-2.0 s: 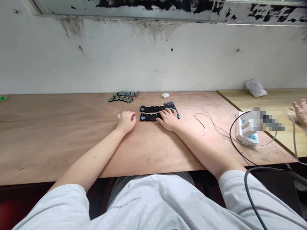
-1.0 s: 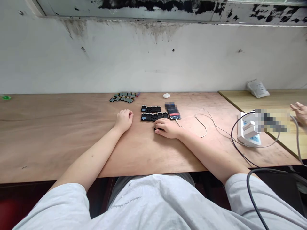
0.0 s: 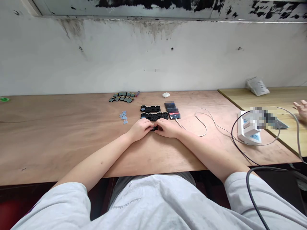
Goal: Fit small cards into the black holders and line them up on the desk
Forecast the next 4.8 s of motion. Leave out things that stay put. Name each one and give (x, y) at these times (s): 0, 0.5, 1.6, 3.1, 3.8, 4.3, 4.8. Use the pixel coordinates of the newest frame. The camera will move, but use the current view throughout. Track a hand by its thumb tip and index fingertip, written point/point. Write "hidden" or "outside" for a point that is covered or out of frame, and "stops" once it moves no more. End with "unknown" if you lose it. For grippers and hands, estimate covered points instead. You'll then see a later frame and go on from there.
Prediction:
black card holder: (155, 128) (155, 128) (154, 128) (154, 128) (155, 128) (152, 120) (135, 108)
small blue card: hidden (152, 127) (151, 128) (153, 128) (151, 124) (150, 122) (147, 117)
left hand: (153, 127)/(154, 129) (151, 131)/(155, 130) (150, 130)/(154, 129) (151, 130)/(153, 131) (151, 131)/(154, 131) (149, 125)/(151, 123) (136, 109)/(135, 110)
right hand: (157, 131)/(155, 128) (156, 131)/(154, 128) (156, 131)/(154, 127) (156, 130)/(157, 130) (156, 131)/(154, 126) (157, 125)/(155, 120) (156, 129)/(153, 128)

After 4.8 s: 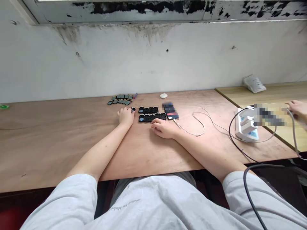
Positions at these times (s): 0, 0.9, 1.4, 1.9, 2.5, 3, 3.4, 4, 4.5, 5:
black card holder: (133, 110) (140, 111) stops
black card holder: (163, 116) (163, 117) (163, 117) (150, 130) (151, 130) (151, 130) (154, 128) stops
small blue card: (144, 118) (140, 112) stops
small blue card: hidden hidden (124, 119) (124, 118) (135, 123) (148, 128) (149, 128) (151, 129) (151, 128) (143, 123)
left hand: (134, 111)/(133, 112) (135, 116)/(138, 112) (128, 119)/(126, 115) (123, 119)/(124, 119) (130, 118)/(134, 115) (149, 127)/(149, 127) (151, 128)/(153, 128) (150, 132)/(150, 133) (149, 132)/(152, 133) (149, 132)/(153, 131)
right hand: (154, 130)/(151, 130) (158, 122)/(158, 119) (157, 123)/(160, 120) (152, 136)/(149, 132) (153, 133)/(149, 127) stops

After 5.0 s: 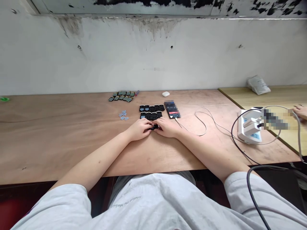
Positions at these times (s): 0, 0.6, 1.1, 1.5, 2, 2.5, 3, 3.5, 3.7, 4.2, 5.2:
black card holder: (155, 127) (136, 113) (138, 116) (142, 116) stops
black card holder: (162, 108) (162, 108) (162, 108) (161, 106) (163, 112) (160, 120) (156, 129) (154, 130) (152, 129) (155, 127) (155, 128)
small blue card: (144, 121) (135, 115) (138, 118) (142, 117) stops
small blue card: hidden hidden hidden hidden hidden hidden hidden (119, 109) (128, 111) (152, 127) (152, 129)
left hand: (151, 130)/(154, 129) (137, 117)/(136, 115) (139, 120)/(139, 118) (141, 121)/(141, 116) (120, 112)/(119, 110) (124, 113)/(124, 112) (122, 113)/(123, 115) (118, 110)/(118, 110) (127, 112)/(127, 112) (151, 128)/(152, 130) (150, 131)/(154, 129)
right hand: (155, 130)/(152, 125) (157, 127)/(152, 119) (156, 126)/(154, 123) (156, 117)/(157, 111) (158, 119)/(161, 118) (156, 125)/(159, 127) (153, 134)/(155, 132) (153, 134)/(151, 132) (154, 133)/(149, 130) (154, 132)/(153, 127) (154, 131)/(151, 125)

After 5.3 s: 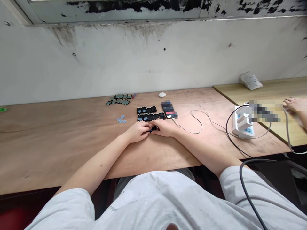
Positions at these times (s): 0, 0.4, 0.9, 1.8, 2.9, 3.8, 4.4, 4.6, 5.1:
black card holder: (153, 128) (154, 128) (130, 108) (139, 110) stops
black card holder: (162, 116) (162, 116) hidden hidden (150, 130) stops
small blue card: (151, 130) (151, 129) (146, 121) (139, 111) stops
small blue card: hidden hidden hidden hidden hidden (151, 129) (150, 127) (150, 127) (144, 120)
left hand: (149, 132)/(152, 132) (150, 132)/(152, 133) (131, 113)/(132, 111) (135, 115)/(139, 111) (123, 116)/(124, 116) (149, 130)/(152, 129) stops
right hand: (152, 132)/(149, 126) (153, 132)/(149, 125) (155, 123)/(152, 118) (157, 120)/(157, 115) (152, 134)/(149, 131) (155, 130)/(154, 129) (154, 130)/(154, 128) stops

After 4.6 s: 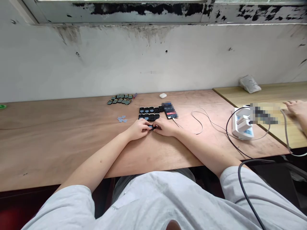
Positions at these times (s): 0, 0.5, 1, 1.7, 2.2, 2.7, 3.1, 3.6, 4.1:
black card holder: (153, 127) (152, 128) (141, 112) (137, 118) (141, 118) stops
small blue card: (151, 127) (145, 120) (140, 113) (140, 117) (140, 119) stops
left hand: (149, 130)/(153, 130) (149, 130)/(153, 129) (138, 117)/(140, 116) (137, 120)/(136, 121) (139, 122)/(140, 121) (140, 122)/(143, 119) (140, 123)/(142, 118) (127, 115)/(128, 115) (123, 116)/(123, 117)
right hand: (154, 130)/(154, 128) (154, 130)/(152, 127) (156, 127)/(151, 121) (156, 124)/(156, 121) (155, 118)/(159, 115) (154, 119)/(158, 114) (154, 120)/(158, 115) (155, 120)/(158, 115) (156, 119)/(160, 119)

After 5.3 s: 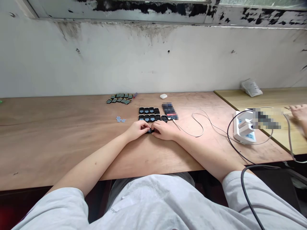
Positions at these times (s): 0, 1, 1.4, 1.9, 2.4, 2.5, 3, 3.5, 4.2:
black card holder: (151, 130) (151, 131) (152, 130) (152, 130) (149, 120) (143, 113) (136, 110) (140, 110) (141, 110)
small blue card: (149, 130) (149, 131) (149, 130) (149, 126) (148, 122) (143, 113) (141, 112) stops
left hand: (150, 128)/(149, 129) (148, 133)/(149, 134) (148, 133)/(150, 134) (149, 133)/(150, 134) (146, 124)/(147, 123) (140, 117)/(140, 116) (135, 113)/(136, 112) (136, 116)/(140, 112) (137, 116)/(141, 113)
right hand: (154, 133)/(152, 132) (153, 133)/(151, 131) (153, 133)/(151, 131) (153, 133)/(151, 131) (154, 129)/(151, 123) (154, 129)/(151, 124) (153, 132)/(152, 134) stops

